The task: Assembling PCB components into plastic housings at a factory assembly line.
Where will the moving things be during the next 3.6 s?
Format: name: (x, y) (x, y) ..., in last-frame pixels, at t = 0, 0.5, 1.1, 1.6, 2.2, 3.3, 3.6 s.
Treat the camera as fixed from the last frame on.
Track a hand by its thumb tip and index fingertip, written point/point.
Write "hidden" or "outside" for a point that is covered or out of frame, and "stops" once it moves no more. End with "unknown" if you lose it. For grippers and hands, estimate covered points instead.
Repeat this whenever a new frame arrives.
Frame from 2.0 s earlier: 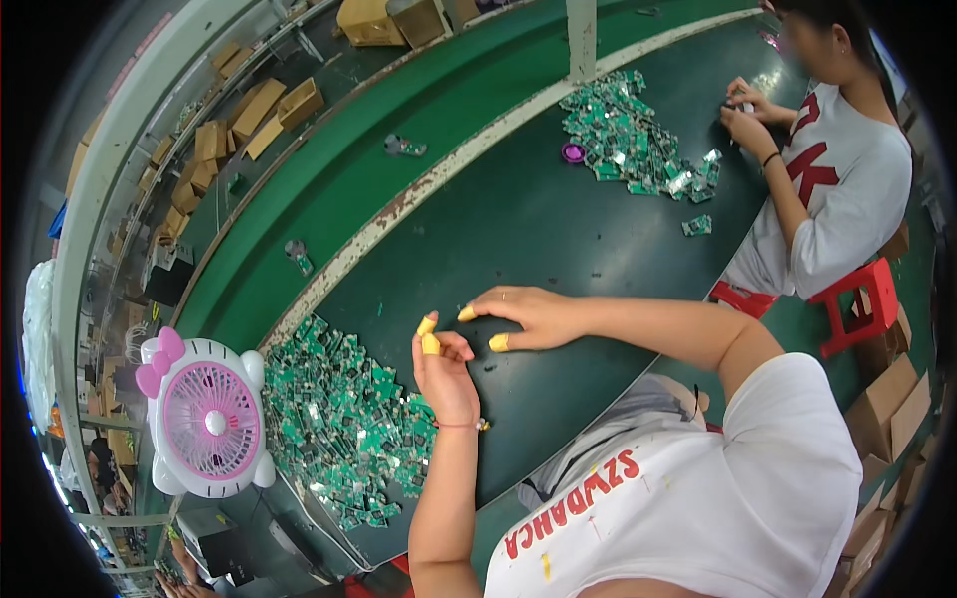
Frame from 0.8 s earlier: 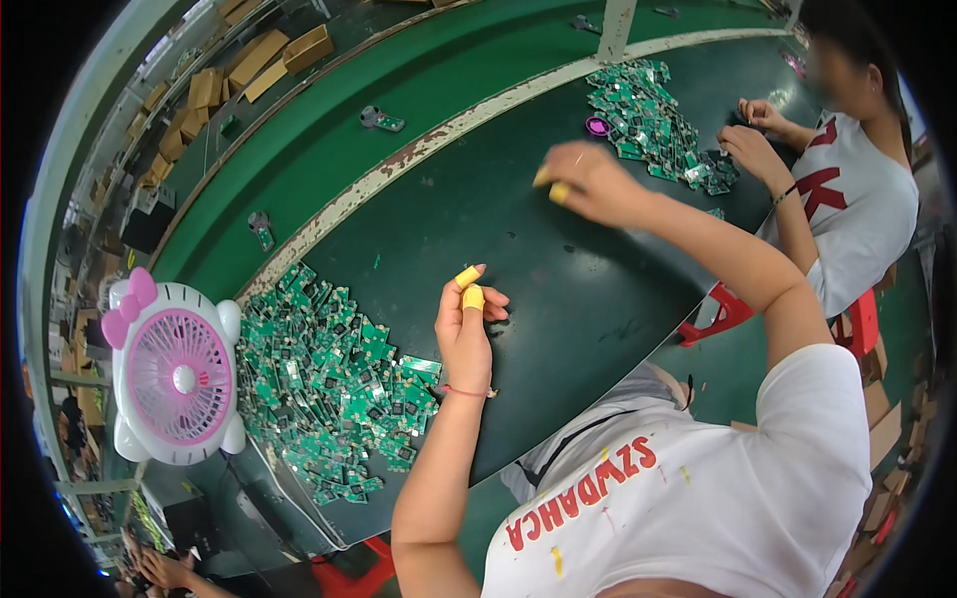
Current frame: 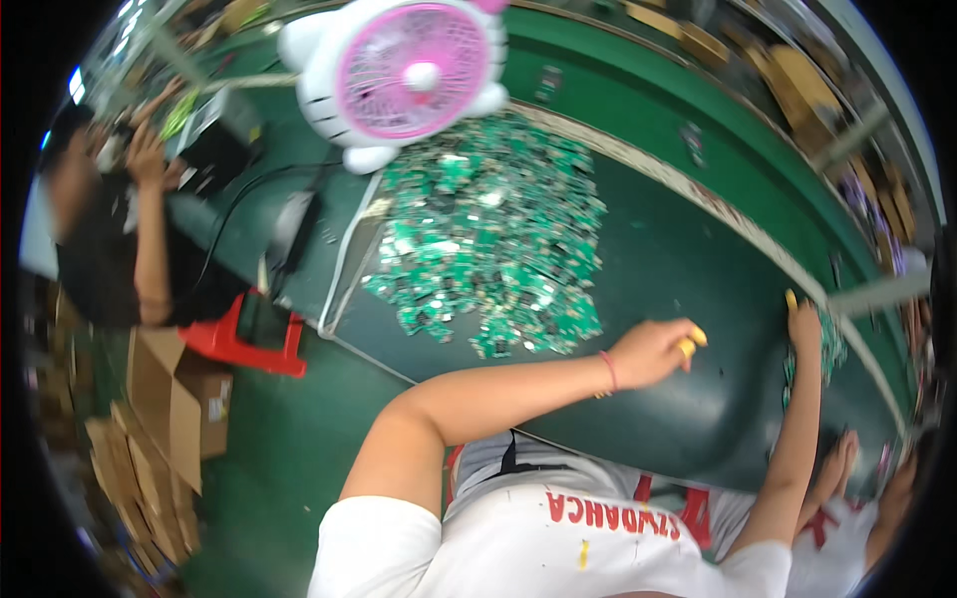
left hand: (687, 345)/(699, 342) (688, 340)/(702, 334) (687, 342)/(701, 340) (688, 345)/(699, 346) (662, 348)/(683, 343) (651, 350)/(669, 346) (654, 353)/(669, 351)
right hand: (792, 305)/(798, 304) (738, 315)/(737, 294) (730, 319)/(731, 302) (729, 317)/(731, 299) (720, 318)/(728, 303) (777, 218)/(791, 209) (757, 206)/(777, 203)

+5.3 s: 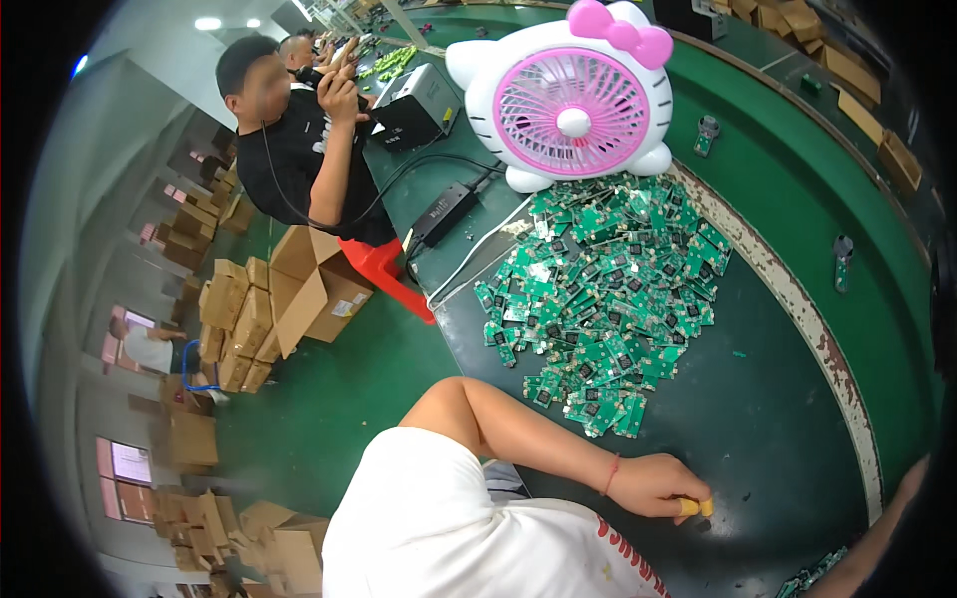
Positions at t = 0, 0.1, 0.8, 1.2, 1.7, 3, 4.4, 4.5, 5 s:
gray plastic housing: hidden hidden hidden (710, 470) (697, 477) (672, 520) (660, 529) (664, 527) (650, 509)
small green circuit board: hidden hidden hidden hidden hidden (722, 449) (697, 496) (700, 495) (687, 484)
left hand: (689, 514)/(698, 517) (688, 519)/(697, 523) (681, 515)/(700, 518) (727, 242)/(744, 234) (726, 272)/(745, 268) (702, 467)/(727, 462) (680, 479)/(723, 496) (681, 479)/(726, 490) (706, 481)/(710, 506)

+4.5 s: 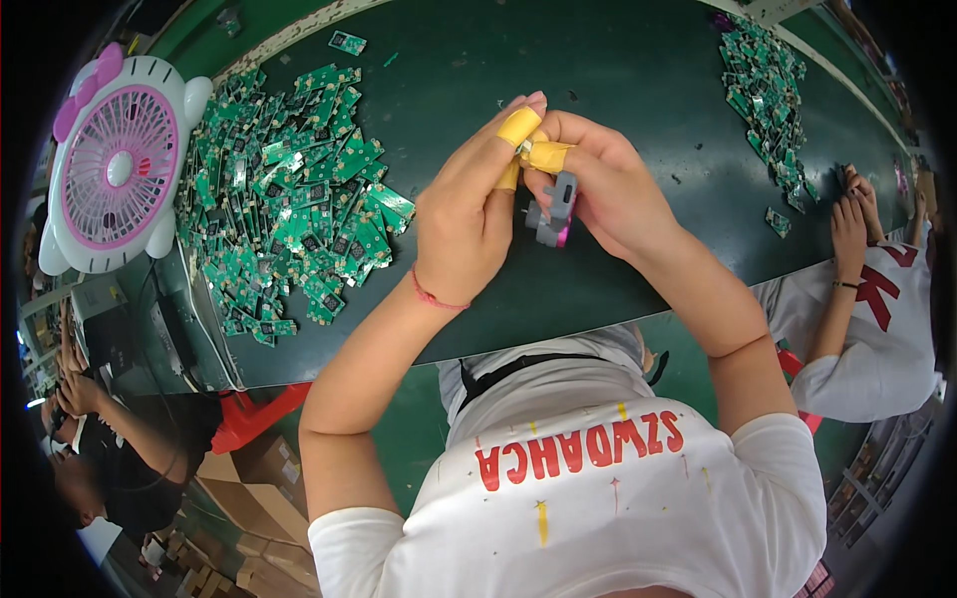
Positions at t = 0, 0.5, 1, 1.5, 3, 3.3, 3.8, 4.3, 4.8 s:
gray plastic housing: (555, 211) (516, 225) (509, 158) (496, 135) (510, 97) (499, 114) outside outside outside
small green circuit board: (523, 151) (495, 163) (528, 94) (518, 161) hidden hidden hidden hidden hidden
left hand: (493, 173)/(528, 111) (508, 140)/(553, 144) (524, 152)/(503, 89) (486, 134)/(463, 65) (504, 150)/(493, 131) (518, 126)/(487, 78) (537, 133)/(496, 76) (530, 142)/(497, 80) (472, 131)/(472, 90)
right hand: (541, 156)/(518, 160) (523, 190)/(532, 181) (559, 131)/(536, 104) (532, 156)/(519, 118) (517, 143)/(510, 129) (525, 159)/(503, 136) outside outside (441, 9)/outside

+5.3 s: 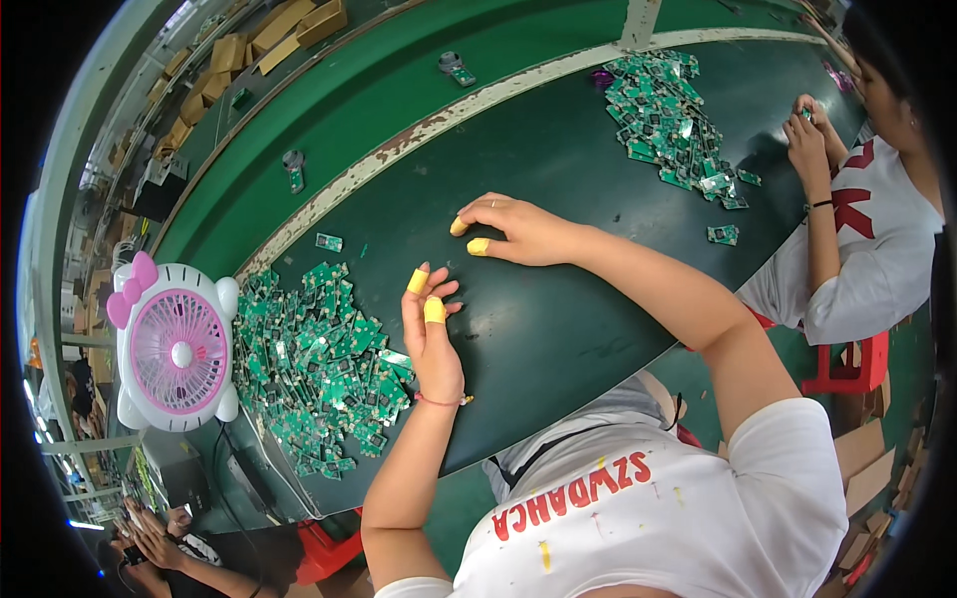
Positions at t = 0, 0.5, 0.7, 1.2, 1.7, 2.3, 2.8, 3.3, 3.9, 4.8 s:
left hand: (435, 297)/(426, 265) (442, 293)/(436, 265) (462, 297)/(461, 269) (474, 282)/(480, 262) (480, 287)/(485, 267) (479, 288)/(485, 270) (478, 286)/(483, 268) (483, 286)/(489, 272) (461, 314)/(466, 282) (461, 307)/(466, 278)
right hand: (478, 251)/(461, 233) (474, 244)/(460, 231) (485, 247)/(467, 234) (499, 223)/(483, 217) (501, 226)/(486, 222) (501, 225)/(487, 222) (500, 225)/(487, 221) (502, 233)/(486, 228) (487, 252)/(473, 241) (487, 248)/(472, 238)

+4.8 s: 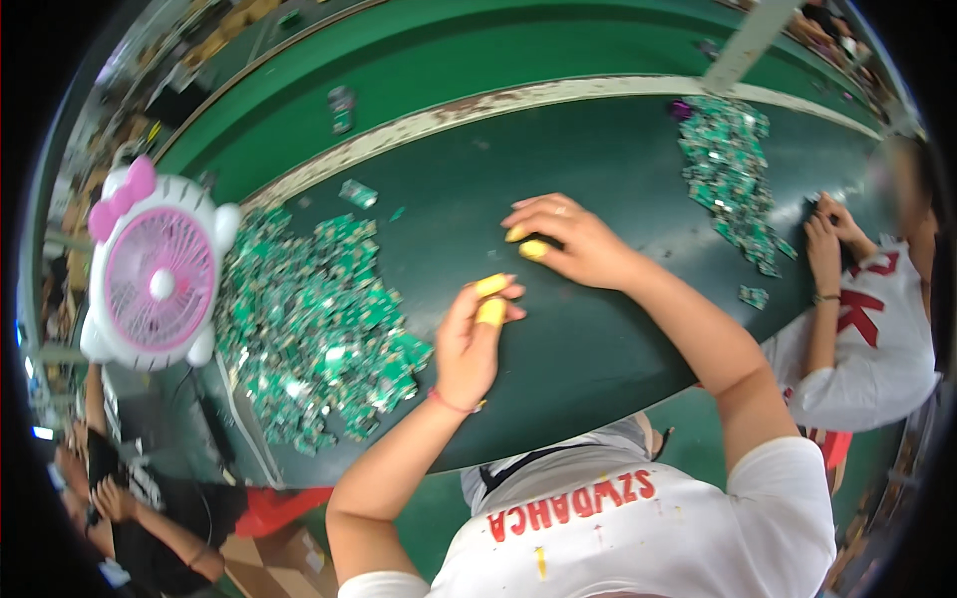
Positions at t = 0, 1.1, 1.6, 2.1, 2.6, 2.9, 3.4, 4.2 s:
small green circuit board: (357, 193) (357, 193) (357, 193) (357, 193) (357, 193) (357, 193) (398, 248) (486, 360)
right hand: (533, 252)/(520, 237) (543, 240)/(530, 229) (553, 232)/(539, 224) (551, 229)/(537, 221) (541, 243)/(525, 231) (542, 236)/(524, 228) (541, 210)/(526, 212) (557, 198)/(536, 201)

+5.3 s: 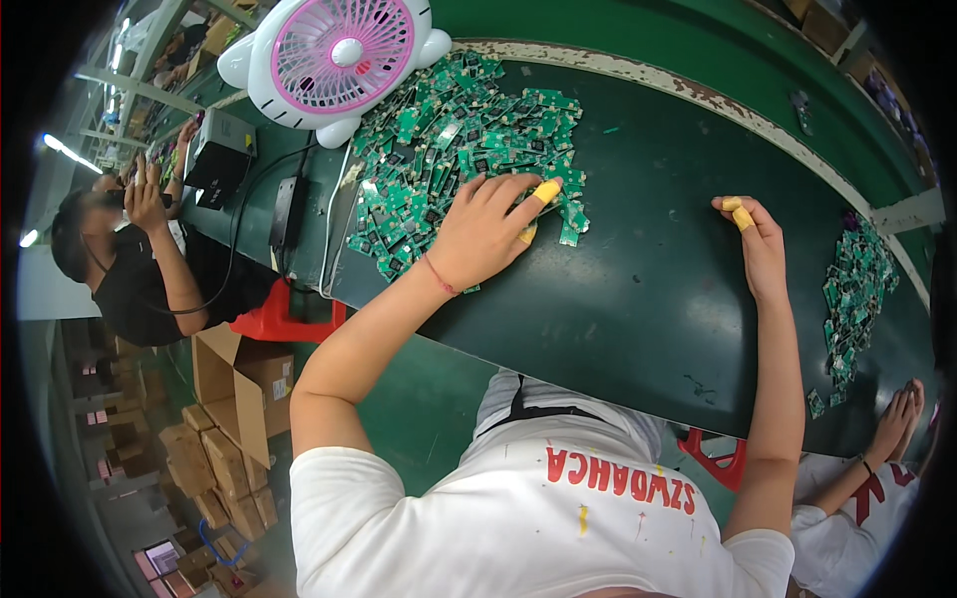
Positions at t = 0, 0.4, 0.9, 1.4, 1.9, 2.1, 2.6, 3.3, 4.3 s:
left hand: (524, 228)/(552, 187) (483, 158)/(492, 109) (473, 283)/(503, 209) (497, 213)/(518, 161) (461, 114)/(467, 86) (495, 138)/(510, 106) (555, 241)/(590, 206) (529, 151)/(542, 136) (648, 242)/(663, 229)

